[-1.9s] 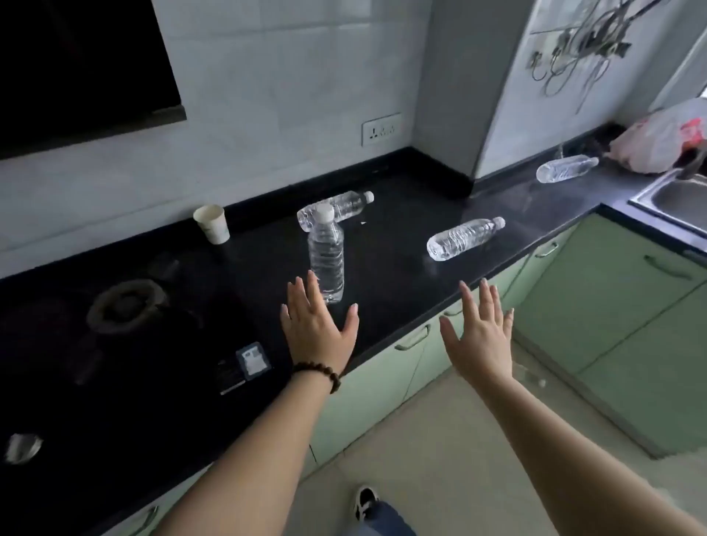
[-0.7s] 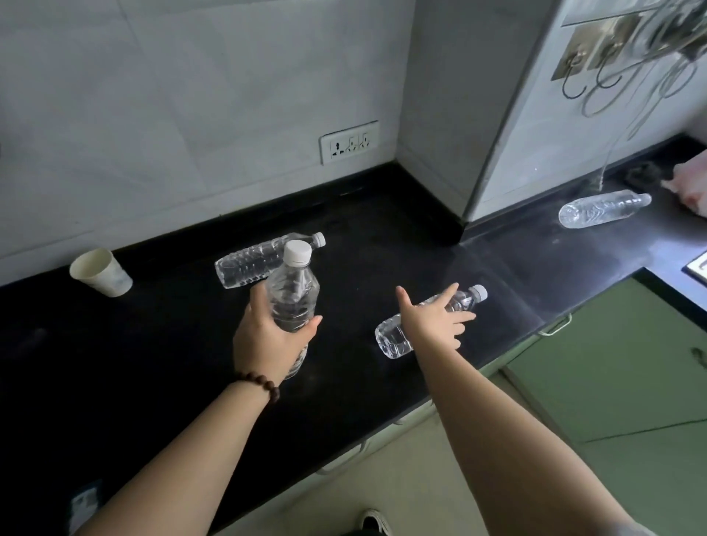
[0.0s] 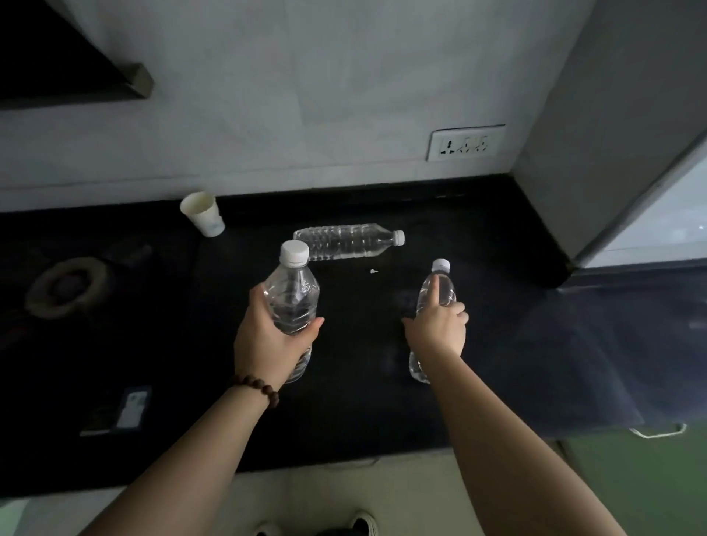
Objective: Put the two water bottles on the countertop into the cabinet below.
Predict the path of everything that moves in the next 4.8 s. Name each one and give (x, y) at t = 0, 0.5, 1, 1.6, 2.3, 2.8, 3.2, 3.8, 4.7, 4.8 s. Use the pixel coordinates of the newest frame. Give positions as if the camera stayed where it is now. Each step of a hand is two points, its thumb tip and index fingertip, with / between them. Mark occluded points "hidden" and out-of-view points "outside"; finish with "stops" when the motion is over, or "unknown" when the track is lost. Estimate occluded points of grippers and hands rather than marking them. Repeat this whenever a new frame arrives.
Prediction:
clear water bottle with white cap: (292, 313) (57, 445) outside hidden hidden outside outside outside outside outside
clear water bottle with white cap: (433, 320) (255, 408) outside outside outside outside outside outside outside outside
left hand: (324, 321)/(282, 285) (89, 442)/(7, 428) unknown
right hand: (408, 317)/(440, 276) (224, 427)/(262, 358) outside unknown

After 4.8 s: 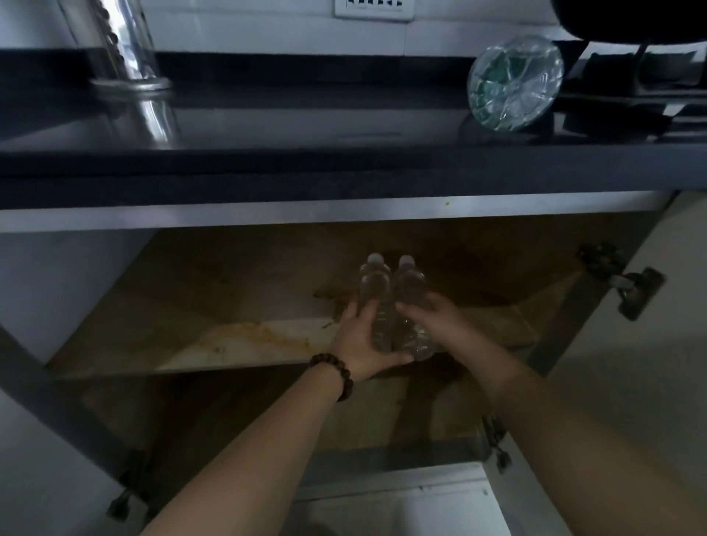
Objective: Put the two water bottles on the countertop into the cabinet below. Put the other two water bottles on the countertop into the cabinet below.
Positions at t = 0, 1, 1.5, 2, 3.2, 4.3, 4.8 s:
ribbed water bottle with green cap: (515, 83) (515, 83) (515, 83) (512, 61) hidden outside outside
left hand: (417, 353)/(387, 295) (437, 331)/(397, 270) outside (554, 91)/(477, 79) unknown
right hand: (391, 303)/(397, 298) (445, 285)/(469, 283) outside outside unknown

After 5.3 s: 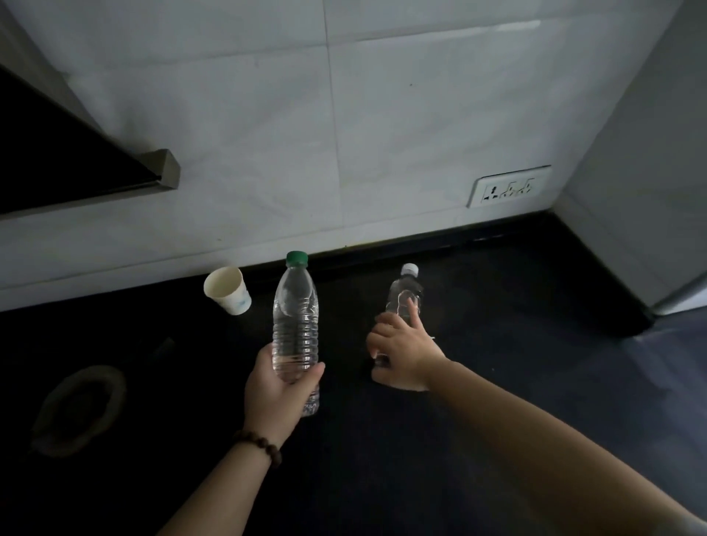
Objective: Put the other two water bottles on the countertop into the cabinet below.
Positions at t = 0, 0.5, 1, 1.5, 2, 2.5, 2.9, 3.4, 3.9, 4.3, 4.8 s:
ribbed water bottle with green cap: (296, 334) (318, 322) (271, 352) outside hidden hidden hidden hidden outside outside outside
clear water bottle with white cap: (400, 309) (412, 324) (394, 334) outside hidden hidden hidden hidden outside outside outside
left hand: (322, 367)/(300, 348) (345, 354)/(319, 335) (305, 377)/(276, 366) outside unknown
right hand: (371, 368)/(374, 356) (379, 340)/(429, 288) (382, 348)/(411, 310) outside/(136, 519) unknown

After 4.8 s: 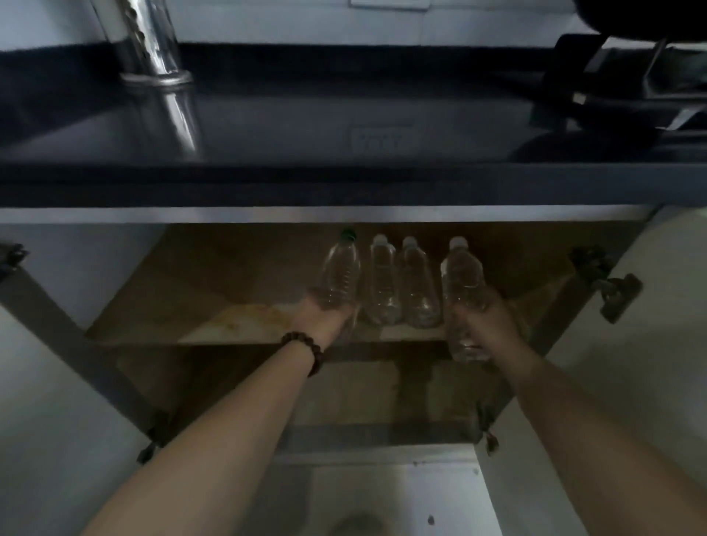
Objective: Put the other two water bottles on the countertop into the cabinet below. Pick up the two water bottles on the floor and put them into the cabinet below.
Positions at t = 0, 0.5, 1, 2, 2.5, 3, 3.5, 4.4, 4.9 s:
ribbed water bottle with green cap: (338, 281) (349, 282) (352, 247) hidden hidden hidden hidden hidden hidden
clear water bottle with white cap: (465, 298) (453, 286) (485, 258) hidden hidden hidden hidden hidden hidden
left hand: (354, 301)/(334, 296) (376, 301)/(354, 290) (375, 309)/(337, 269) unknown
right hand: (446, 301)/(457, 290) (440, 301)/(452, 289) (476, 320)/(491, 291) unknown

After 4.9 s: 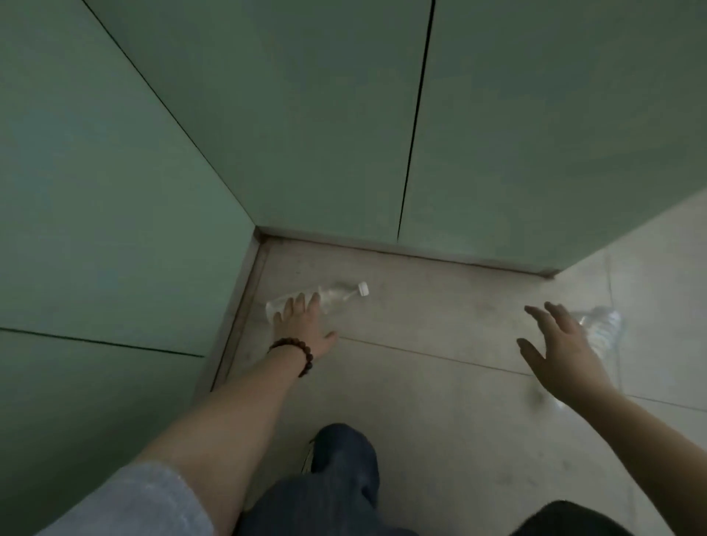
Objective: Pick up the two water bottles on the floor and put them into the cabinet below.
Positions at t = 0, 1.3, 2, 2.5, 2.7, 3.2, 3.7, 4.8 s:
clear water bottle with white cap: (316, 302) (420, 343) (393, 452) hidden hidden hidden hidden hidden
clear water bottle with white cap: (591, 345) (564, 353) (647, 388) hidden hidden hidden hidden hidden
left hand: (335, 330)/(315, 291) (443, 353)/(429, 322) (459, 431)/(388, 390) unknown
right hand: (518, 344)/(527, 311) (532, 359)/(561, 335) (609, 388)/(670, 378) unknown

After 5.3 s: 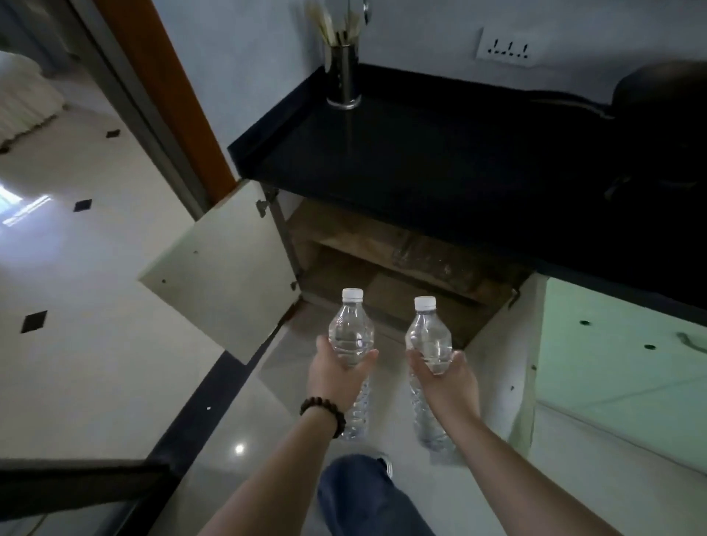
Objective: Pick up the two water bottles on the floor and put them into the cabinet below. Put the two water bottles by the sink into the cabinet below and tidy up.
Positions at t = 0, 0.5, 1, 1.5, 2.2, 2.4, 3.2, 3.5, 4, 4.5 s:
clear water bottle with white cap: (351, 364) (357, 297) (369, 267) (385, 244) (382, 244) (378, 236) hidden hidden hidden hidden
clear water bottle with white cap: (431, 372) (417, 307) (414, 280) (420, 243) (408, 250) (406, 246) hidden hidden hidden hidden
left hand: (374, 351)/(346, 345) (374, 298)/(355, 290) (382, 261)/(373, 257) (395, 248)/(391, 242) (393, 258)/(387, 241) (380, 268)/(379, 248) (485, 365)/(503, 327) outside/(676, 492) outside unknown
right hand: (410, 350)/(435, 360) (405, 290)/(424, 303) (412, 263)/(416, 270) (413, 220)/(431, 225) (409, 244)/(420, 243) (405, 261)/(421, 253) (520, 405)/(559, 415) outside unknown

